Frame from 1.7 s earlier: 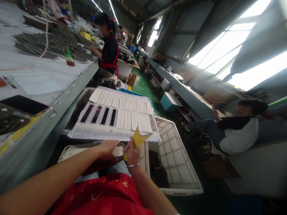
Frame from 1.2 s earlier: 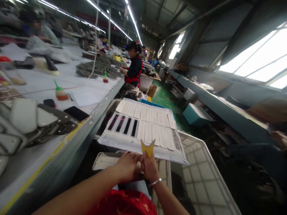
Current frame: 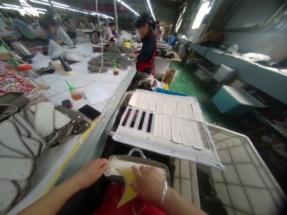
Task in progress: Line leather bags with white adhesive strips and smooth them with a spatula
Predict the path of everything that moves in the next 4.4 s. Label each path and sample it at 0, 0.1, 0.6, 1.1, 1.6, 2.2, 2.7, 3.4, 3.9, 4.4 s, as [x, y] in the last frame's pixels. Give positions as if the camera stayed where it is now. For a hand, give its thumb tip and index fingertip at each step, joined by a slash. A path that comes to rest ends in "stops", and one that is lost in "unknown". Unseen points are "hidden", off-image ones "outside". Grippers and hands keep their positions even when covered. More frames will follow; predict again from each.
olive leather bag: [137, 170] [138, 170] [141, 172] [141, 169] [136, 171] [131, 163] [128, 162] [130, 160] [132, 159] [138, 166]
yellow spatula: [130, 184] [131, 184] [133, 187] [133, 184] [136, 158] [117, 150] [116, 150] [119, 149] [122, 150] [129, 158]
left hand: [111, 164]/[105, 173] [112, 165]/[105, 174] [112, 159]/[108, 173] [114, 163]/[110, 168] [113, 158]/[116, 150] [111, 159]/[114, 149] [110, 155]/[108, 150] [107, 156]/[113, 157] [109, 153]/[115, 154] [112, 157]/[116, 152]
right hand: [130, 183]/[132, 168] [130, 185]/[132, 167] [131, 184]/[131, 165] [132, 182]/[131, 164] [131, 151]/[138, 153] [106, 147]/[114, 145] [103, 152]/[112, 147] [106, 151]/[114, 147] [110, 148]/[118, 148] [119, 151]/[125, 153]

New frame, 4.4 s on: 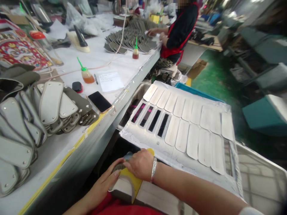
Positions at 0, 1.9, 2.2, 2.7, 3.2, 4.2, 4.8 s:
olive leather bag: [146, 192] [141, 204] [143, 199] [146, 201] [148, 199] [154, 201] [141, 206]
yellow spatula: [136, 176] outside outside outside outside hidden outside
left hand: [117, 170]/[121, 159] [114, 184]/[123, 166] [117, 177]/[124, 165] [123, 170]/[129, 170] [124, 166]/[128, 169] [135, 167]/[130, 171] [97, 191]/[108, 175]
right hand: [125, 164]/[132, 165] [99, 211]/[92, 213] [98, 214]/outside outside outside unknown

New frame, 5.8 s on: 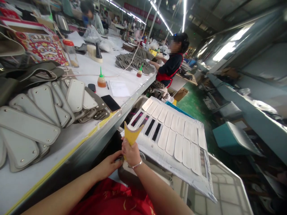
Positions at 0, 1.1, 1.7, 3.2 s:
olive leather bag: [141, 177] [137, 173] [135, 173] [149, 182]
yellow spatula: [131, 137] hidden [134, 134] [131, 153]
left hand: [124, 160]/[129, 150] [122, 160]/[126, 150] [121, 160]/[126, 151] [123, 177]/[133, 154]

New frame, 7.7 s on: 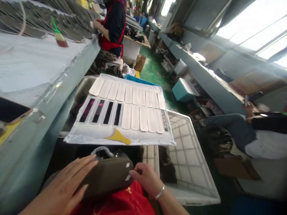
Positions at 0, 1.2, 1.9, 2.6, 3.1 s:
olive leather bag: [101, 177] [99, 170] [94, 173] [91, 186] [91, 187]
left hand: [86, 183]/[96, 163] [129, 184]/[131, 161] [126, 182]/[130, 162] [124, 184]/[129, 163] [122, 188]/[128, 164]
right hand: [131, 172]/[135, 178] [135, 161]/[138, 166] [130, 167]/[132, 162] [133, 173]/[136, 178] [133, 175]/[137, 180]

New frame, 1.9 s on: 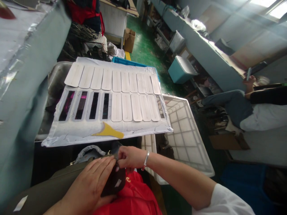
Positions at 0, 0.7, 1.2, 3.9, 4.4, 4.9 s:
olive leather bag: [67, 187] [62, 205] [62, 207] [68, 192] [65, 196] [78, 190]
left hand: [114, 185]/[117, 162] [111, 187]/[117, 164] [110, 192]/[115, 165] unknown
right hand: [117, 168]/[120, 161] [121, 175]/[125, 180] [121, 177]/[126, 182] [121, 175]/[125, 179] [120, 174]/[124, 179] [117, 172]/[123, 179]

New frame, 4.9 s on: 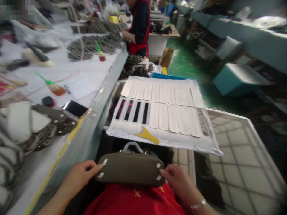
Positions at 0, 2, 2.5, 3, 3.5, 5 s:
olive leather bag: [130, 169] [121, 172] [124, 174] [123, 171] [124, 170] [122, 169]
left hand: [103, 165]/[94, 175] [138, 179]/[142, 158] [154, 179]/[157, 161] [157, 183]/[157, 161] [149, 170]/[153, 156] [93, 162]/[89, 164]
right hand: [158, 168]/[162, 177] [158, 171]/[164, 176] [161, 171]/[166, 176] [160, 170]/[166, 176] [159, 170]/[164, 169] [91, 182]/[99, 154]

